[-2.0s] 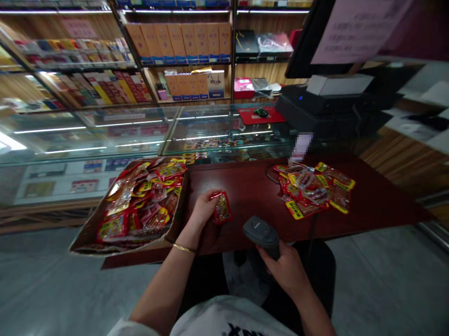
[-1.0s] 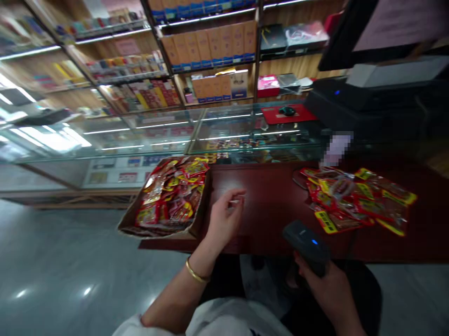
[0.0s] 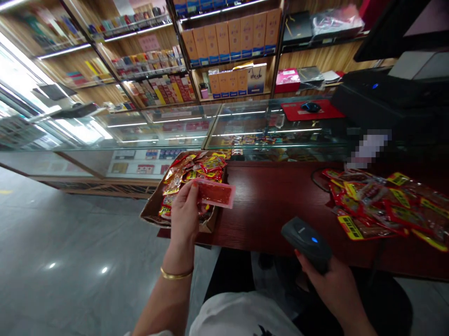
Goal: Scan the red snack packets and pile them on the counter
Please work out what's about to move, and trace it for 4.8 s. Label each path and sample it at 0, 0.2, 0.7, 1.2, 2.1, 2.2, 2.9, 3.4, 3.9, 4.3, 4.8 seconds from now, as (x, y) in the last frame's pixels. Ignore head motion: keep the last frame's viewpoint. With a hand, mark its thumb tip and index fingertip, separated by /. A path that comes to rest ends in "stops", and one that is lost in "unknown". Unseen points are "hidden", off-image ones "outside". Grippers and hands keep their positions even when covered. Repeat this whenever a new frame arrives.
dark gray handheld barcode scanner: (307, 242) (315, 242) (313, 241) (300, 241) (300, 238) (303, 239) (340, 251) (298, 234) (305, 239) (317, 244) (302, 243)
small red snack packet: (214, 194) (249, 200) (251, 209) (252, 202) (253, 200) (261, 199) hidden hidden hidden hidden hidden
small red snack packet: hidden hidden hidden hidden hidden hidden hidden hidden (189, 194) (248, 211) (249, 197)
left hand: (197, 186)/(200, 181) (231, 190)/(235, 193) (251, 218)/(247, 201) (254, 207)/(251, 203) (253, 204)/(252, 198) (261, 201)/(262, 196) (336, 188)/(339, 183) (182, 202)/(171, 197) (185, 200)/(190, 193) (240, 193)/(246, 198) (252, 194)/(245, 181)
right hand: (300, 255)/(299, 249) (307, 257)/(307, 252) (307, 255)/(305, 250) (297, 255)/(294, 250) (294, 250)/(293, 251) (302, 252)/(300, 252) (332, 261)/(330, 269) (290, 248)/(291, 247) (296, 252)/(297, 250) (305, 256)/(305, 253) (295, 257)/(299, 260)

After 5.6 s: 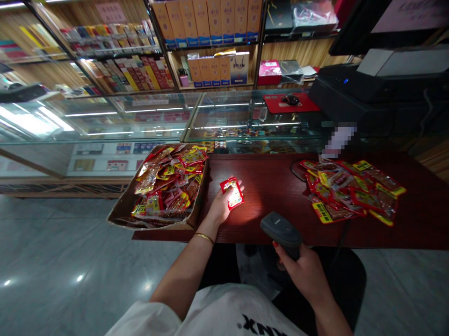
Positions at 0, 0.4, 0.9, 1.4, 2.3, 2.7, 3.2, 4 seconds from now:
dark gray handheld barcode scanner: (281, 231) (279, 231) (274, 228) (266, 224) (268, 225) (277, 233) stops
small red snack packet: (232, 193) (234, 194) (235, 195) (235, 195) (235, 194) (233, 192) (240, 198) (236, 197)
left hand: (234, 187)/(232, 177) (235, 188)/(233, 177) (237, 190)/(237, 179) (237, 190)/(238, 180) (234, 194)/(237, 182) (234, 193)/(233, 183) (241, 198)/(240, 187) (237, 196)/(235, 188)
right hand: (276, 244)/(276, 247) (275, 244)/(274, 242) (273, 241)/(271, 238) (265, 236)/(263, 231) (266, 236)/(265, 229) (275, 248)/(272, 242) stops

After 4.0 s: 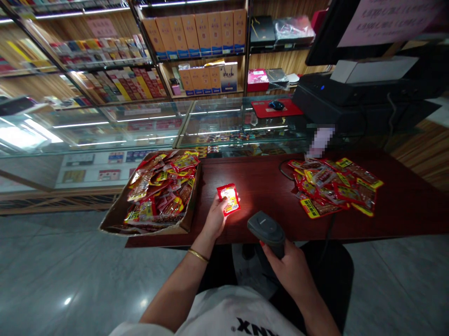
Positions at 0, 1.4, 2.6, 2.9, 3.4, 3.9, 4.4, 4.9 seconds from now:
dark gray handheld barcode scanner: (267, 231) (298, 234) (277, 229) (283, 230) (274, 232) (272, 231) (286, 229) (296, 232)
small red snack packet: hidden hidden (133, 198) (228, 210) (232, 198) (233, 198) (245, 189) hidden
left hand: (229, 198)/(227, 190) (279, 183)/(282, 174) (142, 191)/(140, 192) (226, 202)/(226, 199) (235, 199)/(232, 188) (235, 199)/(232, 189) (245, 185)/(244, 182) (299, 174)/(296, 169)
right hand: (266, 243)/(264, 237) (292, 245)/(291, 247) (268, 243)/(273, 246) (274, 242)/(278, 244) (270, 244)/(272, 244) (268, 244)/(269, 241) (281, 241)/(280, 242) (291, 242)/(289, 247)

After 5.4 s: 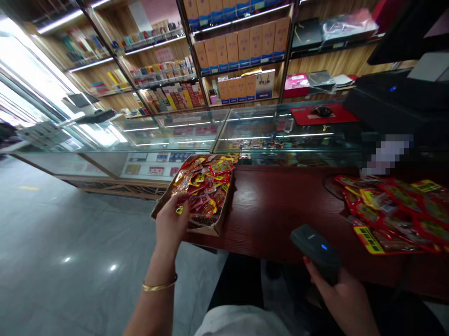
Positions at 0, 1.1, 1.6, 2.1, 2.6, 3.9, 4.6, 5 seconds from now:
dark gray handheld barcode scanner: (316, 249) (322, 265) (332, 267) (329, 264) (329, 264) (326, 265) (321, 266) (313, 270)
long red and yellow snack packet: hidden (245, 205) (262, 209) (260, 210) (260, 220) (260, 215) (260, 212) (261, 216)
left hand: (190, 202)/(191, 195) (233, 215)/(233, 212) (251, 214)/(253, 211) (250, 228)/(260, 219) (246, 233)/(255, 220) (265, 227)/(265, 222) (255, 219)/(262, 217) (261, 221)/(264, 221)
right hand: (307, 261)/(311, 264) (313, 281)/(318, 284) (319, 279)/(322, 282) (316, 276)/(320, 281) (316, 276)/(319, 282) (314, 277)/(314, 275) (311, 281)/(311, 280) (310, 285)/(308, 279)

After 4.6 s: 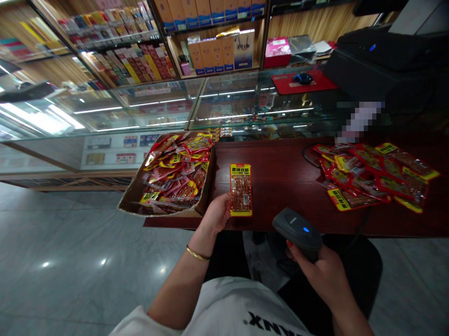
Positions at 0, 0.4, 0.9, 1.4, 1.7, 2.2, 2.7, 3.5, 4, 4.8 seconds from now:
dark gray handheld barcode scanner: (298, 231) (292, 235) (290, 238) (295, 237) (297, 236) (311, 228) (330, 225) (360, 233) (365, 235) (361, 232)
long red and yellow snack packet: (241, 189) (242, 193) (244, 197) (242, 191) (243, 189) (250, 179) (268, 174) (296, 172) (311, 168) hidden
left hand: (236, 197)/(243, 194) (242, 197)/(245, 198) (236, 189)/(243, 196) (244, 198)/(246, 198) (244, 196)/(247, 195) (254, 186)/(253, 186) (278, 181)/(270, 182) (309, 179)/(296, 179) (323, 176)/(312, 174) (339, 153)/(341, 146)
right hand: (290, 245)/(289, 244) (289, 248)/(287, 243) (291, 253)/(287, 244) (293, 252)/(291, 245) (294, 251)/(292, 244) (308, 242)/(304, 239) (327, 237)/(321, 234) (354, 245)/(347, 241) (357, 245)/(350, 241) (353, 241)/(344, 240)

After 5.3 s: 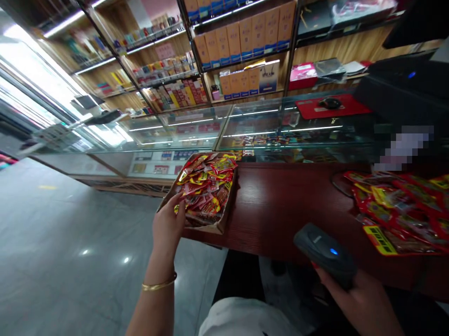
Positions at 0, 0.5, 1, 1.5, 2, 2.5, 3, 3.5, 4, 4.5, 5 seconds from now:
dark gray handheld barcode scanner: (326, 253) (326, 259) (337, 263) (328, 263) (325, 258) (327, 258) (323, 259) (342, 262) (387, 283) (328, 253) (327, 258)
small red snack packet: hidden hidden (254, 198) (261, 205) (260, 202) (258, 202) (259, 202) (286, 203) hidden hidden hidden
left hand: (186, 202)/(186, 194) (195, 195)/(195, 196) (257, 209)/(252, 205) (271, 217)/(265, 206) (255, 203)/(262, 202) (253, 202)/(259, 200) (254, 202)/(259, 200) (292, 213)/(290, 203) (403, 194)/(399, 186) (208, 193)/(210, 187) (211, 188)/(214, 189)
right hand: (319, 269)/(319, 265) (317, 275)/(316, 269) (330, 276)/(328, 272) (323, 277)/(319, 270) (321, 273)/(317, 270) (322, 273)/(321, 272) (320, 273)/(317, 270) (340, 278)/(333, 272) (377, 297)/(369, 288) (320, 268)/(320, 265) (317, 274)/(317, 271)

